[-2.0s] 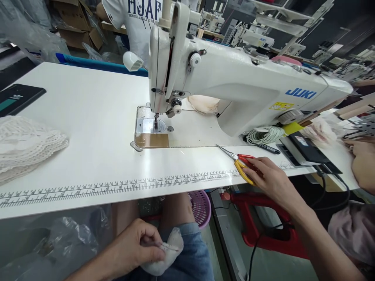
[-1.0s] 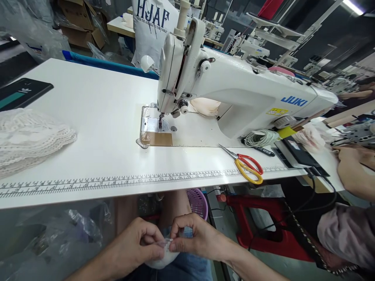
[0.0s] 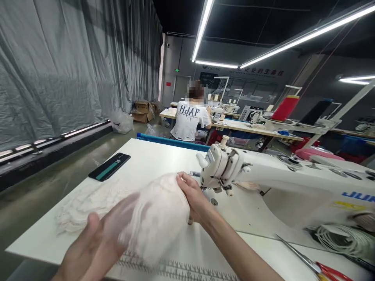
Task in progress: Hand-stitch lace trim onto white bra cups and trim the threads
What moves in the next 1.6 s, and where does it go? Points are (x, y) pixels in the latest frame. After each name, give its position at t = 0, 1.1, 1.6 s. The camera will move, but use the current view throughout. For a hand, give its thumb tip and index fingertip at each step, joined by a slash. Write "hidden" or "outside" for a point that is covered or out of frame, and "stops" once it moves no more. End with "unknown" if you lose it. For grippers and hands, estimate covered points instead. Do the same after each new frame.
white lace bra cup: (154, 219) (151, 158) (151, 158)
white lace piece: hidden (115, 204) (121, 199)
left hand: (111, 205)/(143, 205) (122, 194)/(120, 199) (126, 198)/(126, 197)
right hand: (176, 175)/(177, 182) (147, 189)/(142, 188) (137, 191)/(134, 193)

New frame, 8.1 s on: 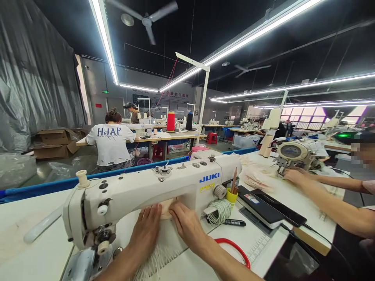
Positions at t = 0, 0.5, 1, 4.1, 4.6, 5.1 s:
sheer white fabric piece: (167, 209) (166, 210) (208, 240) (168, 255) stops
left hand: (153, 222)/(161, 207) (150, 224)/(159, 210) (160, 223)/(165, 211) (139, 254)/(151, 242) (152, 220)/(159, 206) unknown
right hand: (171, 210)/(167, 211) (174, 205)/(171, 210) (222, 210)/(218, 218) (153, 189)/(152, 178) (163, 206)/(157, 205) (207, 270)/outside

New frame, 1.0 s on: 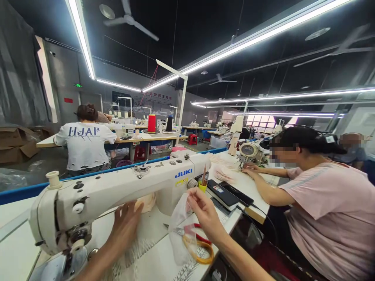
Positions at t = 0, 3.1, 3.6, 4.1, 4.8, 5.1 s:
sheer white fabric piece: (182, 226) (147, 249) stops
sheer white fabric piece: hidden hidden hidden (142, 248) outside hidden
left hand: (138, 218)/(144, 206) (117, 249)/(130, 236) (131, 217)/(138, 204) unknown
right hand: (189, 196)/(186, 203) (133, 187)/(132, 177) (142, 202)/(136, 202) (174, 242)/(164, 250) unknown

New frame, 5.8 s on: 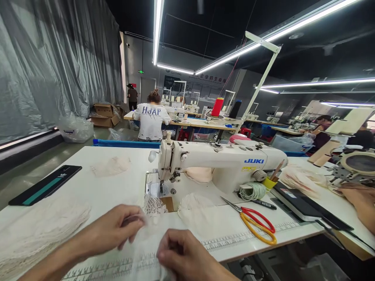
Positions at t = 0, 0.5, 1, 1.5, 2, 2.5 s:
sheer white fabric piece: (148, 246) (147, 218) (149, 219) (149, 217) stops
left hand: (146, 224)/(143, 232) (149, 197)/(144, 198) (151, 198)/(157, 196) (158, 191)/(156, 199) (157, 192)/(157, 198) (160, 194)/(157, 198)
right hand: (160, 255)/(162, 258) (168, 208)/(165, 200) (168, 203)/(167, 204) (166, 206)/(164, 211) (169, 204)/(164, 209) (170, 206)/(167, 211)

